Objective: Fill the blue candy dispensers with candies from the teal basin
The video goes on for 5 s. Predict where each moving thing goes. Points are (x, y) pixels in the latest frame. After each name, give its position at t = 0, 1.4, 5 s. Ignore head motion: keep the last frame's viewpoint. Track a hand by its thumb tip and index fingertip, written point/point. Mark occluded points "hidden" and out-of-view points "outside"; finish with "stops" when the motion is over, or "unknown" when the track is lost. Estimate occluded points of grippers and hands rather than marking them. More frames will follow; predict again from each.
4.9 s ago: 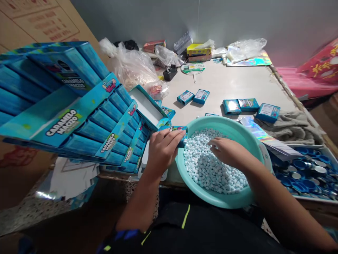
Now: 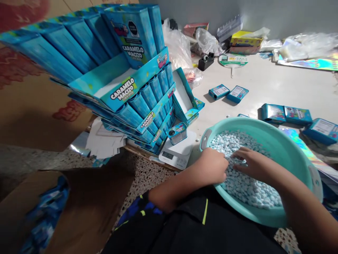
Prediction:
blue candy dispenser: (178, 133) (207, 126) (179, 134)
left hand: (226, 172)/(221, 169) (203, 134)/(212, 123) unknown
right hand: (234, 165)/(230, 159) (235, 157)/(230, 151) (236, 163)/(231, 156)

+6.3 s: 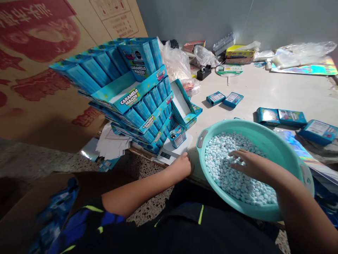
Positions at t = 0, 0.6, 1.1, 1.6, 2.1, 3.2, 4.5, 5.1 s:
blue candy dispenser: (178, 137) (178, 137) (178, 137) (178, 137) (178, 137) (178, 137) (174, 138) (105, 52)
left hand: (188, 166)/(188, 173) (188, 167)/(190, 168) (231, 168)/(232, 165) (183, 160)/(186, 161) (229, 187)/(218, 181) (228, 195)/(214, 186) (167, 147)/(171, 140) (102, 46)/(79, 38)
right hand: (230, 164)/(228, 157) (231, 163)/(228, 157) (234, 162)/(231, 159) (233, 164)/(232, 166) (218, 145)/(218, 149) (233, 158)/(226, 153) (231, 158)/(223, 153) unknown

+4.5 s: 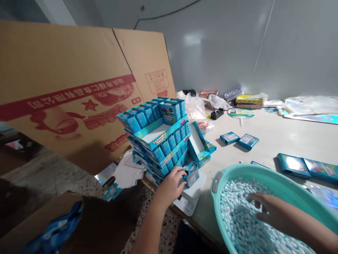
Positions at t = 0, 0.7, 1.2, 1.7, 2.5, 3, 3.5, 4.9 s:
blue candy dispenser: (190, 174) (161, 115) (165, 111) hidden hidden hidden hidden hidden
blue candy dispenser: (230, 138) (230, 138) (230, 138) (230, 138) (236, 131) (246, 165) (243, 171) (244, 164)
left hand: (183, 183)/(187, 177) (164, 118)/(156, 117) (173, 112)/(168, 110) unknown

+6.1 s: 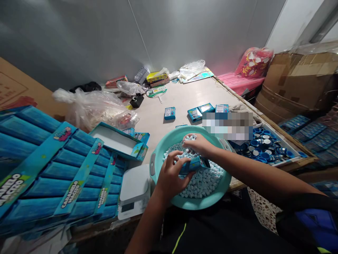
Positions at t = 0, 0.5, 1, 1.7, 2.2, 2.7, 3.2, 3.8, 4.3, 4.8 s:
blue candy dispenser: (193, 165) (185, 163) (181, 159) (182, 158) (180, 158) (182, 158) (178, 157) (176, 158) (168, 155) (172, 155)
handful of pale blue candies: (190, 138) (189, 139) (186, 142) (186, 144) (184, 147) (184, 147) hidden hidden hidden hidden
left hand: (190, 172)/(190, 161) (186, 168)/(185, 156) (191, 162)/(186, 151) (190, 162)/(184, 149) (189, 162)/(183, 149) (189, 162)/(183, 148) (185, 160)/(178, 149) (182, 160)/(176, 148) (175, 156)/(166, 147) (179, 158)/(172, 147)
right hand: (183, 145)/(184, 143) (182, 131)/(186, 129) (179, 138)/(182, 136) (180, 139)/(184, 138) (178, 137)/(182, 140) (184, 134)/(184, 143) (184, 140)/(167, 146) (174, 147)/(173, 148) (180, 168)/(184, 161) (184, 177)/(188, 175)

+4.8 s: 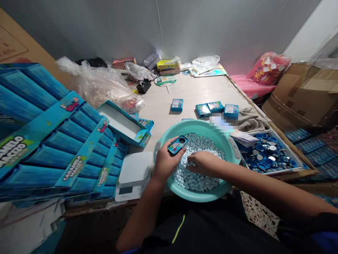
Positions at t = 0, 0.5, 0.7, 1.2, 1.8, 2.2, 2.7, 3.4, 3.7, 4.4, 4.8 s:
blue candy dispenser: (177, 145) (186, 151) (188, 152) (183, 151) (183, 146) (172, 150) (127, 165) (130, 168) (130, 168) (137, 163) (131, 162)
left hand: (185, 148)/(179, 137) (194, 159)/(191, 143) (195, 157)/(192, 146) (190, 151)/(187, 141) (190, 151)/(185, 138) (179, 153)/(171, 141) (130, 165)/(119, 160) (201, 185)/(195, 179) (197, 184)/(195, 181) (135, 159)/(137, 154) (132, 166)/(120, 153)
right hand: (187, 168)/(190, 167) (194, 122)/(193, 129) (191, 126)/(191, 133) (182, 144)/(181, 138) (192, 137)/(189, 139) (193, 134)/(190, 130) (189, 178)/(179, 166) (195, 165)/(194, 168) (194, 163)/(194, 165) (189, 192)/(184, 169) (188, 185)/(189, 178)

